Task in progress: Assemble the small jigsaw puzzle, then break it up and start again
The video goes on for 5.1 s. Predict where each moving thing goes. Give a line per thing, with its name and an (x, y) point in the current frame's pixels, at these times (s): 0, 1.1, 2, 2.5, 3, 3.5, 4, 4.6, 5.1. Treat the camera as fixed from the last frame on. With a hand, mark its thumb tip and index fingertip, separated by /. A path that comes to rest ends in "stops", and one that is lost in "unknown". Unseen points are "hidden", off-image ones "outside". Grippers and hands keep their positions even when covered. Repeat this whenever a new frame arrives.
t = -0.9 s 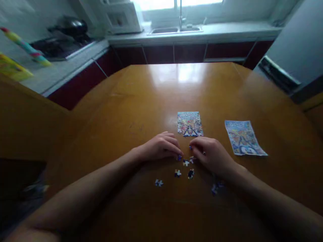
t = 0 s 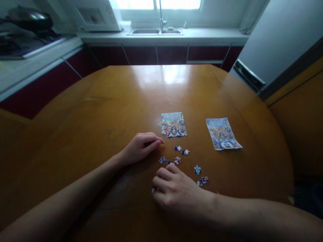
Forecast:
blue and white edge puzzle piece: (153, 191) (166, 150) (163, 137) stops
left hand: (160, 142)/(163, 145) (166, 153)/(167, 148) (163, 138)/(162, 135) (164, 140)/(166, 137) (164, 140)/(167, 137) (161, 140)/(166, 136) (160, 142)/(166, 136) (157, 141)/(163, 133) (158, 142)/(165, 136)
right hand: (154, 200)/(160, 199) (168, 150)/(169, 151) (190, 124)/(186, 124) (190, 124)/(186, 125) (188, 125)/(185, 127) (183, 133)/(176, 132) (182, 137)/(174, 135) stops

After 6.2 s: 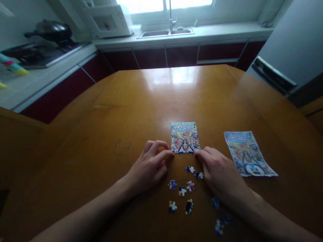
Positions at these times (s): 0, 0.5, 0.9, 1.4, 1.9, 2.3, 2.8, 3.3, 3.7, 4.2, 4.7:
navy and white puzzle piece: (190, 169) (190, 169) (190, 169) (190, 169) (190, 169) (191, 168) (194, 170) (192, 170) (193, 171) (194, 172) (195, 179)
navy and white puzzle piece: (199, 175) (199, 175) (199, 175) (199, 175) (199, 175) (202, 177) (215, 199) stops
left hand: (162, 162)/(173, 156) (162, 160)/(172, 156) (168, 167)/(178, 165) (169, 167)/(178, 167) (172, 177)/(184, 174) (172, 183)/(187, 172) (172, 191)/(190, 178) (174, 189)/(189, 171) (171, 170)/(182, 165) (167, 162)/(173, 159) (171, 174)/(176, 175)
right hand: (204, 159)/(196, 161) (199, 175)/(196, 182) (199, 175)/(194, 171) (219, 148)/(210, 148) (214, 158)/(212, 165) (205, 169)/(201, 174) (213, 170)/(210, 177) (202, 176)/(194, 173) (206, 176)/(196, 174) (206, 164)/(201, 169) (205, 173)/(197, 179)

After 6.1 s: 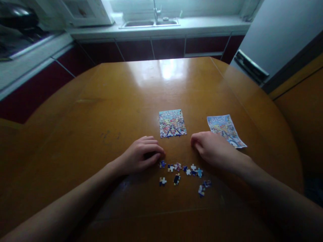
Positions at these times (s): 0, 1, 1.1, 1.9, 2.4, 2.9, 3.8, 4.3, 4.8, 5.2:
pink patterned puzzle piece: (178, 166) (178, 162) (182, 146) (186, 137) stops
right hand: (196, 144)/(195, 150) (183, 160)/(181, 163) (184, 146)/(183, 149) (188, 134)/(186, 136) (187, 136)/(186, 138) (186, 137)/(187, 139) (186, 137)/(186, 140) (188, 135)/(185, 136) (192, 131)/(187, 132) (190, 132)/(185, 136)

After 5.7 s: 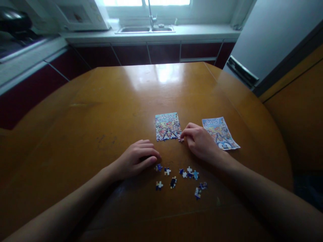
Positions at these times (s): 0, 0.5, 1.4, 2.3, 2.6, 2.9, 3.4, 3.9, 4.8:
dark purple multicolored puzzle piece: (203, 186) (203, 186) hidden (181, 142) stops
right hand: (186, 135)/(181, 142) (190, 135)/(183, 140) (201, 184)/(198, 187) (185, 142)/(183, 146) (183, 142)/(181, 145) (184, 142)/(181, 145) (188, 144)/(183, 149) (186, 151)/(182, 148) (186, 148)/(181, 149)

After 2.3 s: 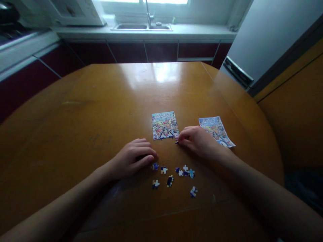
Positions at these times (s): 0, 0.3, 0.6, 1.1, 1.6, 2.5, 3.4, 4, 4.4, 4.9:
right hand: (182, 141)/(179, 145) (180, 141)/(178, 144) (180, 141)/(178, 144) (184, 143)/(180, 147) (182, 150)/(179, 146) (182, 147)/(178, 148) (185, 141)/(180, 145) (188, 141)/(187, 147) (186, 140)/(187, 146) (180, 152)/(178, 155)

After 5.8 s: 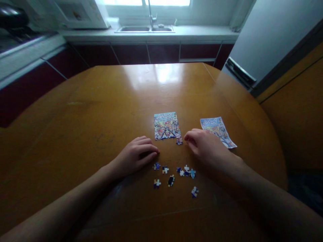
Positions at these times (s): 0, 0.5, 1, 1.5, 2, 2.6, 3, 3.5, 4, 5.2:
blue-violet puzzle piece: (157, 166) (157, 166) (157, 166) (157, 166) (157, 166) (157, 166) (157, 166) (157, 167) (159, 163) (158, 155)
left hand: (156, 154)/(159, 155) (155, 154)/(159, 155) (156, 154)/(158, 155) (156, 154)/(158, 155) (156, 154)/(158, 155) (156, 155)/(158, 156) (157, 166)/(159, 164) (155, 164)/(163, 165) (156, 162)/(162, 162) (158, 159)/(156, 156)
right hand: (189, 141)/(186, 145) (193, 160)/(192, 164) (197, 161)/(198, 166) (188, 162)/(194, 167) (187, 161)/(193, 166) (185, 154)/(189, 160) (185, 154)/(190, 160) (183, 154)/(189, 160) stops

